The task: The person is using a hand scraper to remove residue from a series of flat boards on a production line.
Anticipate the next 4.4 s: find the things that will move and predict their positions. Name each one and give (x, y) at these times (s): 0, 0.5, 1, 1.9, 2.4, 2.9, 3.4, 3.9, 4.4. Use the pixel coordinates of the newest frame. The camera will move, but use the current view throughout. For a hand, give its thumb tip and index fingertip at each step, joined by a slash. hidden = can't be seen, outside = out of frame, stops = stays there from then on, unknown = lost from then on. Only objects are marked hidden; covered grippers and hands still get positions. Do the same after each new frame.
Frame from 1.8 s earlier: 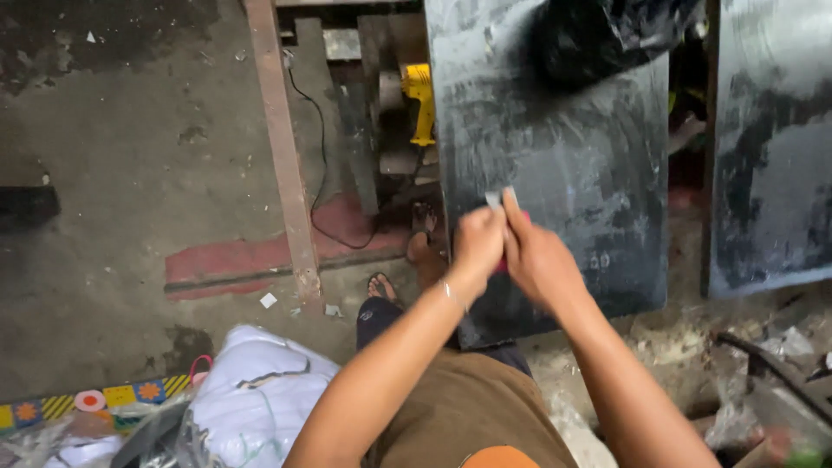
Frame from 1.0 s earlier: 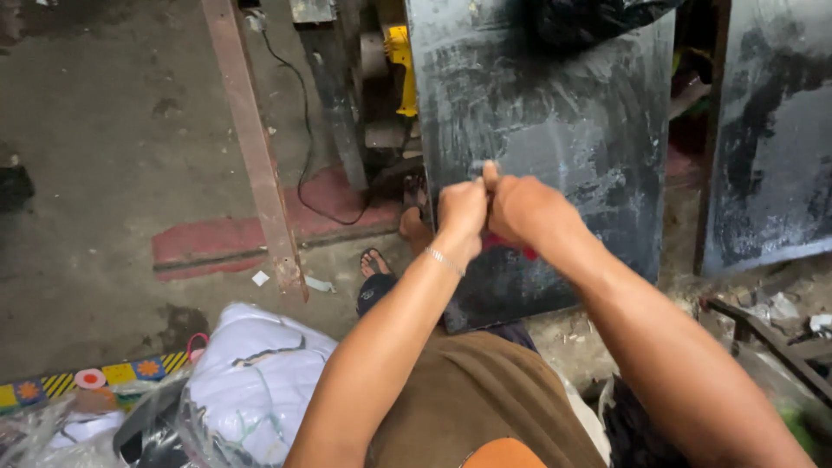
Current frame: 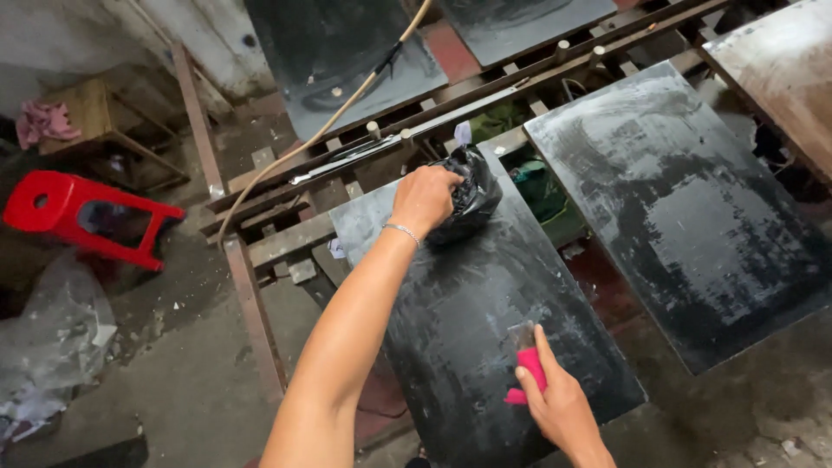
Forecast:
scraper with pink cloth-wrapped handle: (528, 364) (529, 431) (533, 460) (443, 313) (513, 383) (574, 336) (529, 171) (511, 142) (525, 167)
left hand: (443, 191)/(461, 186) (500, 396)/(477, 422) (523, 460)/outside (437, 298)/(429, 286) (465, 361)/(464, 375) (452, 176)/(448, 176) (448, 167)/(438, 159) (404, 191)/(381, 185) (398, 194)/(390, 177)
right hand: (521, 373)/(536, 326) (532, 453)/(522, 406) outside/(528, 459) (444, 329)/(438, 295) (514, 406)/(513, 360) (572, 348)/(567, 308) (512, 181)/(520, 163) (494, 144)/(494, 129) (497, 177)/(495, 155)

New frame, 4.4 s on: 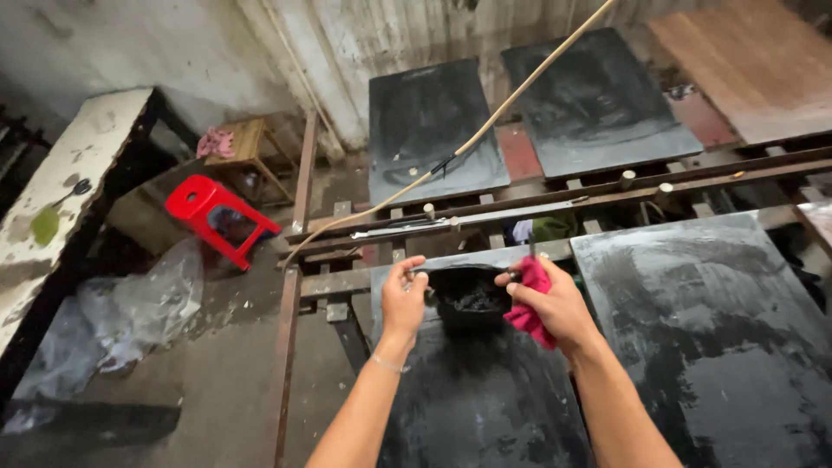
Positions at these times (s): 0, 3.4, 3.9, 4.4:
scraper with pink cloth-wrapped handle: (530, 289) hidden hidden outside

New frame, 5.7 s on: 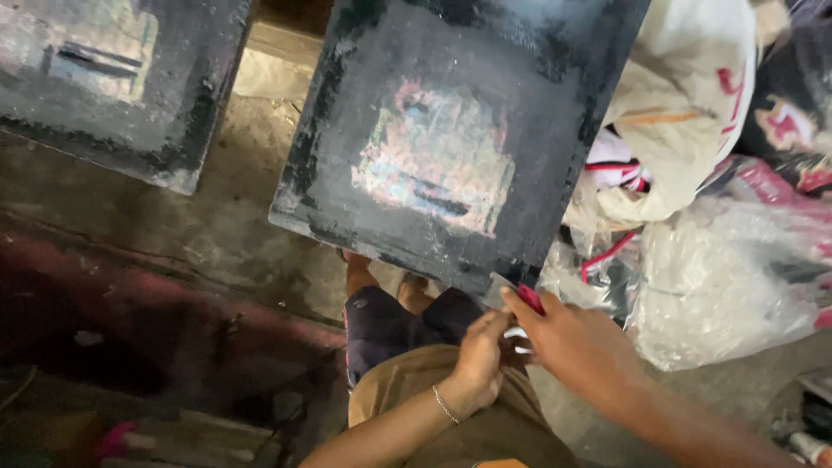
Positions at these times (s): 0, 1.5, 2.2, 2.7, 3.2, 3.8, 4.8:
scraper with pink cloth-wrapped handle: (523, 298) (394, 250) (309, 247) (316, 241) (243, 208) (236, 214) hidden
left hand: (510, 313)/(515, 322) (380, 254)/(378, 277) (298, 229)/(284, 263) (302, 235)/(320, 255) (234, 162)/(276, 138) (225, 155)/(251, 167) outside
right hand: (537, 349)/(508, 292) (401, 282)/(378, 237) (287, 281)/(306, 227) (283, 280)/(308, 225) (240, 245)/(263, 195) (230, 248)/(244, 187) unknown

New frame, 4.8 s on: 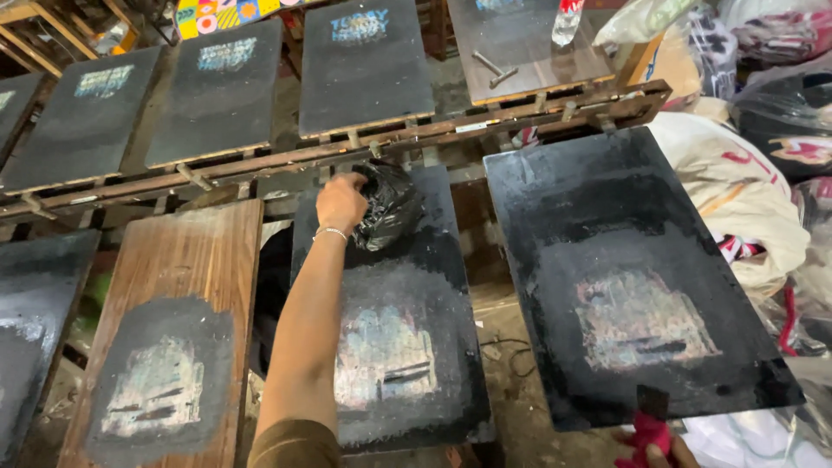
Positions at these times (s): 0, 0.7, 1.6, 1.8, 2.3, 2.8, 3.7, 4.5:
scraper with pink cloth-wrapped handle: hidden (613, 445) (563, 375) (552, 346) (524, 229) (594, 423) (586, 377) (562, 281)
left hand: (356, 197)/(366, 181) (606, 447)/outside (563, 378)/(580, 397) (554, 351)/(569, 364) (519, 219)/(533, 229) (597, 423)/(607, 445) (589, 382)/(605, 395) (545, 267)/(555, 279)

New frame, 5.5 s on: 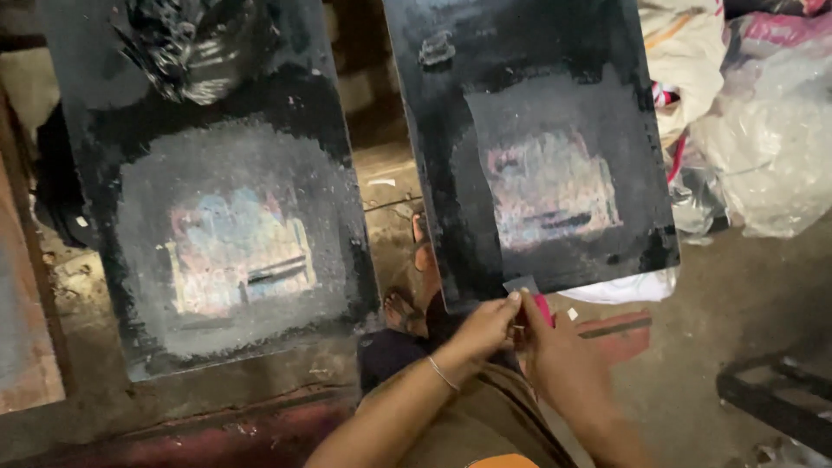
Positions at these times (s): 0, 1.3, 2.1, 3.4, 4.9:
scraper with pink cloth-wrapped handle: (534, 303) (485, 93) (556, 274) (550, 290) (502, 62)
left hand: (520, 291)/(531, 309) (480, 92)/(499, 109) (532, 234)/(514, 270) (542, 295)/(550, 319) (487, 66)/(499, 81)
right hand: (533, 341)/(525, 289) (475, 103)/(481, 86) (565, 301)/(562, 258) (546, 325)/(546, 276) (506, 71)/(504, 60)

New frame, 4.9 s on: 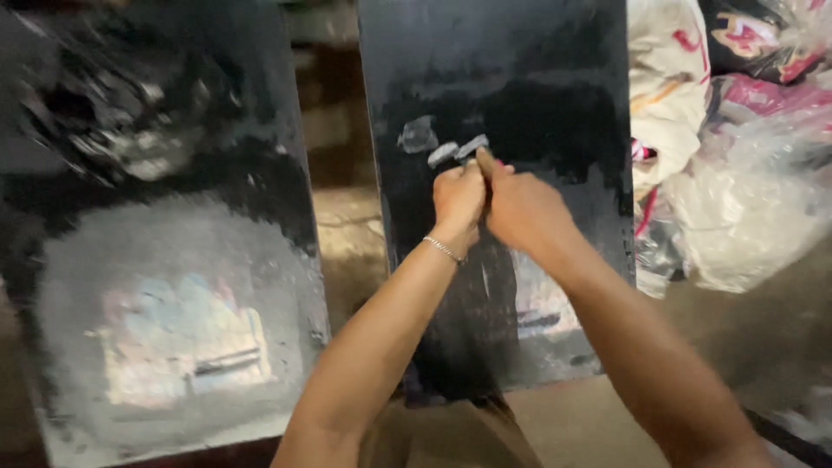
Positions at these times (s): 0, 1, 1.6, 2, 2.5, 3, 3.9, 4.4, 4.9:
scraper with pink cloth-wrapped handle: (490, 169) (553, 406) (548, 379) (536, 287) (508, 187) (588, 351) (568, 385) (560, 279) (546, 186)
left hand: (475, 166)/(485, 176) (535, 396)/(534, 412) (533, 365)/(544, 389) (521, 286)/(534, 300) (503, 159)/(517, 168) (482, 232)/(510, 255) (552, 368)/(556, 395) (543, 271)/(550, 293) (555, 162)/(559, 177)
right hand: (493, 194)/(493, 170) (555, 447)/(549, 398) (553, 416)/(546, 364) (550, 323)/(535, 285) (519, 221)/(509, 177) (593, 376)/(591, 328) (569, 418)/(571, 370) (562, 310)/(556, 269) (552, 228)/(547, 176)

